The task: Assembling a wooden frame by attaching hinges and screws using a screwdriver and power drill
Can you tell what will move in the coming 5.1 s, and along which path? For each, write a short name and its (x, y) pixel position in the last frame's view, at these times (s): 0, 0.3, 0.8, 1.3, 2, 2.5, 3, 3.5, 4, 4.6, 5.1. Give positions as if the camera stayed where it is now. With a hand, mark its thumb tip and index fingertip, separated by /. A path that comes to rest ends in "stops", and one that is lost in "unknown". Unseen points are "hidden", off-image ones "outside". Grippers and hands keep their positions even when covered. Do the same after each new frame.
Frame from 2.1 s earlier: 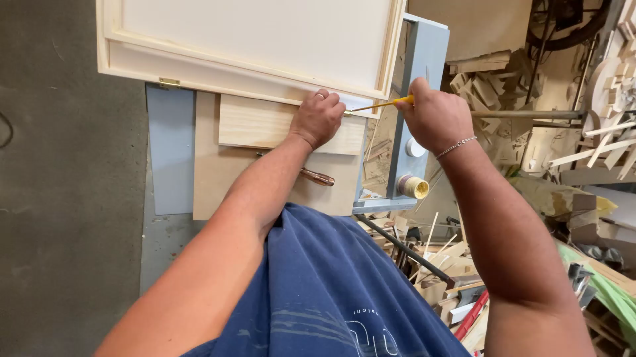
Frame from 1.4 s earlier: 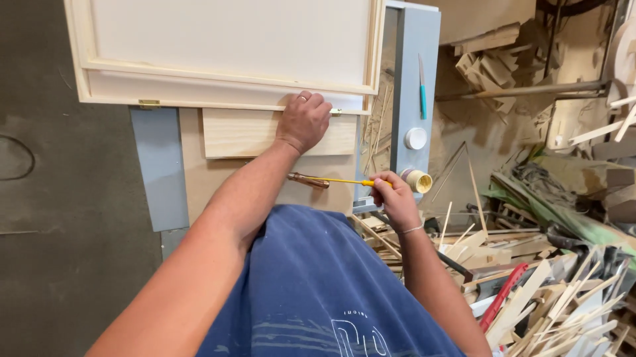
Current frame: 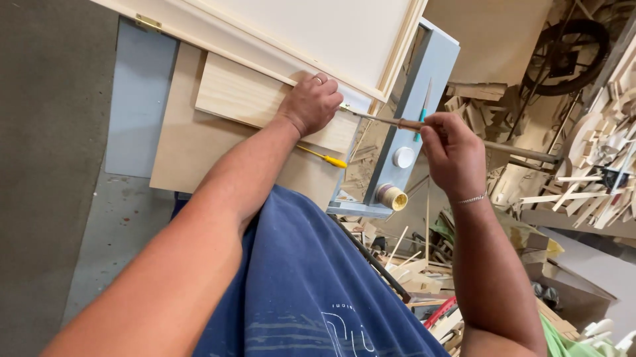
brown-handled screwdriver: (399, 123) (396, 109) (395, 108) (399, 99) (394, 96) (393, 92) (394, 96) (387, 97) (394, 100) (389, 102) (395, 103)
right hand: (424, 129)/(426, 121) (420, 111)/(420, 104) (418, 112)/(417, 104) (425, 106)/(418, 96) (429, 97)/(400, 85) (418, 100)/(407, 91) (426, 103)/(411, 98) (414, 103)/(399, 93) (408, 103)/(408, 102) (414, 115)/(396, 99) (412, 99)/(413, 106)

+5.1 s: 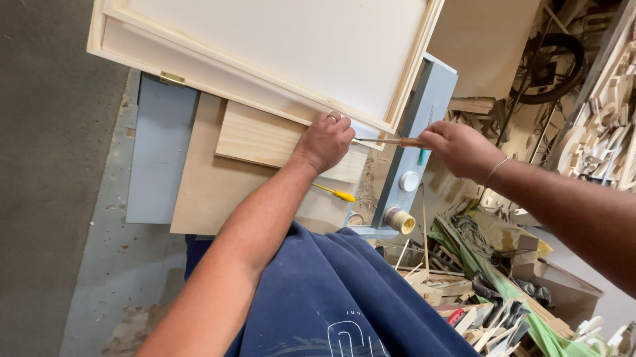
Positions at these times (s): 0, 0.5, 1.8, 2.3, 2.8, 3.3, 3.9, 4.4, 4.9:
brown-handled screwdriver: (403, 142) (405, 138) (405, 139) (395, 143) (398, 139) (395, 143) (400, 217) (380, 226) (368, 203)
left hand: (348, 137)/(346, 137) (348, 137)/(345, 137) (347, 139)/(346, 137) (346, 140)/(345, 138) (347, 140)/(345, 137) (345, 140)/(346, 138) (339, 144)/(343, 141) (337, 143)/(342, 135) (336, 149)/(341, 132)
right hand: (422, 141)/(422, 145) (418, 142)/(419, 139) (419, 136)/(416, 134) (418, 152)/(401, 143) (431, 145)/(402, 142) (407, 159)/(400, 146) (401, 237)/(405, 220) (378, 241)/(384, 227) (355, 209)/(358, 218)

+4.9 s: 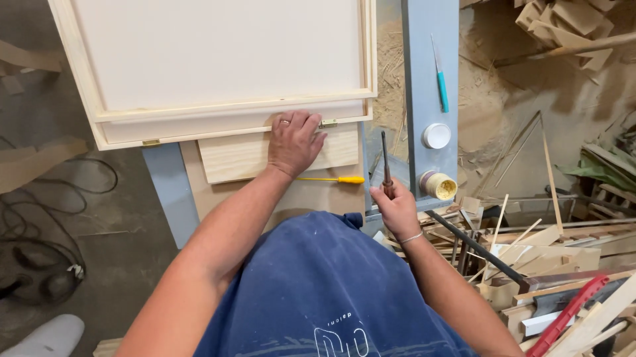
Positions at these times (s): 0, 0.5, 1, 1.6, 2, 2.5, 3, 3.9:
brown-handled screwdriver: (387, 177) (354, 126) (344, 123) (390, 119) (381, 110) (371, 101) (361, 101) (353, 99)
right hand: (373, 187)/(379, 195) (345, 137)/(343, 115) (340, 140)/(339, 121) (407, 130)/(418, 117) (404, 93)/(404, 96) (389, 80)/(393, 86) (364, 85)/(387, 86) (352, 81)/(374, 72)

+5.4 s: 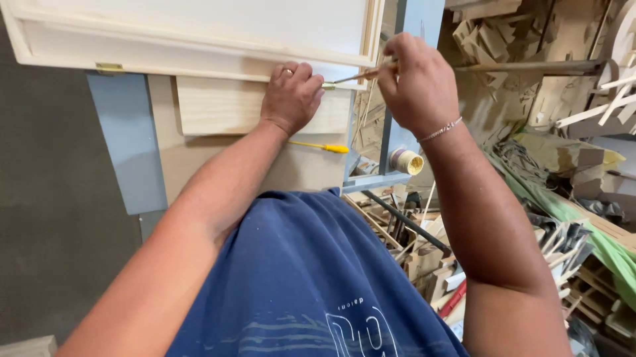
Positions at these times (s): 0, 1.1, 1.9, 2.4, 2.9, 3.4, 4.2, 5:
brown-handled screwdriver: (370, 73) (366, 80) (358, 79) (363, 88) (369, 88) (401, 116) (399, 119) (393, 119)
small brass hinge: (328, 86) hidden hidden hidden hidden hidden hidden (321, 69)
left hand: (320, 91)/(316, 84) (328, 85)/(329, 84) (326, 84)/(327, 85) (324, 85)/(326, 83) (326, 83)/(324, 81) (321, 75)/(320, 77) (328, 87)/(327, 84) (322, 76)/(311, 78)
right hand: (389, 66)/(392, 59) (378, 76)/(385, 73) (365, 74)/(375, 76) (369, 77)/(388, 78) (376, 95)/(377, 85) (412, 126)/(417, 117) (409, 128)/(413, 122) (404, 128)/(408, 121)

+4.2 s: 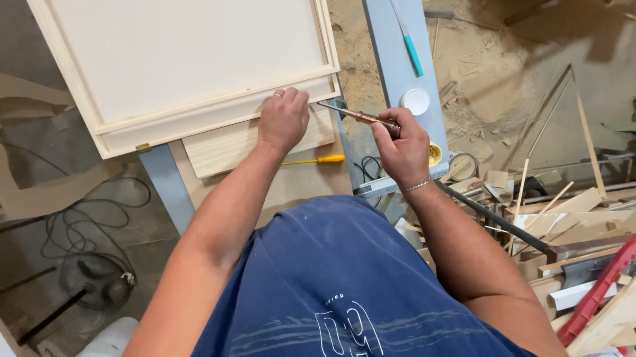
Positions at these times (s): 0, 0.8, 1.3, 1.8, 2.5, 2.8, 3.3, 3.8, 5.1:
brown-handled screwdriver: (364, 117) (358, 118) (354, 120) (338, 132) (328, 140) (328, 139) (324, 138) (327, 148) (358, 132)
tiny metal screw: hidden hidden hidden hidden hidden (273, 130) (267, 125) (263, 119) (304, 81)
left hand: (304, 106)/(302, 104) (298, 98)/(289, 103) (277, 126)/(271, 126) (270, 135)/(276, 131) (271, 131)/(274, 127) (269, 128)/(271, 125) (265, 124)/(266, 121) (268, 123)/(269, 113) (317, 113)/(300, 103)
right hand: (378, 122)/(382, 115) (373, 124)/(377, 115) (377, 121)/(380, 115) (358, 132)/(359, 125) (351, 144)/(354, 134) (353, 143)/(354, 134) (346, 146)/(348, 135) (339, 161)/(336, 149) (366, 145)/(366, 134)

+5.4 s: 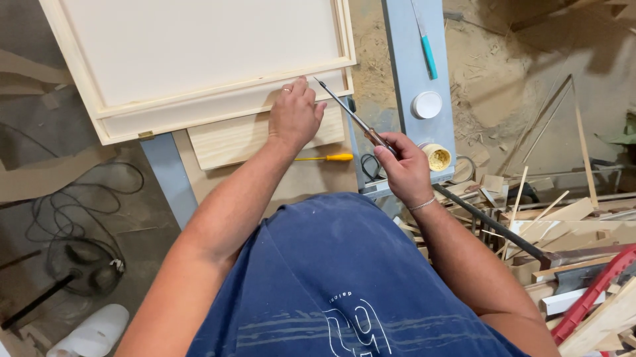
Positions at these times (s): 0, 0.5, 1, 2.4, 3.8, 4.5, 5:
brown-handled screwdriver: (370, 133) (370, 132) (365, 133) (374, 124) (387, 126) (388, 106) (381, 107)
tiny metal screw: (316, 79) (315, 79) (311, 80) (338, 72) (330, 85) (321, 90) (316, 97)
left hand: (324, 106)/(310, 96) (315, 99)/(306, 98) (305, 95)/(307, 92) (298, 101)/(301, 97) stops
right hand: (377, 147)/(377, 135) (376, 147)/(376, 137) (373, 148)/(373, 136) (380, 138)/(381, 131) (401, 137)/(407, 128) (408, 111)/(412, 103) (401, 112)/(404, 103)

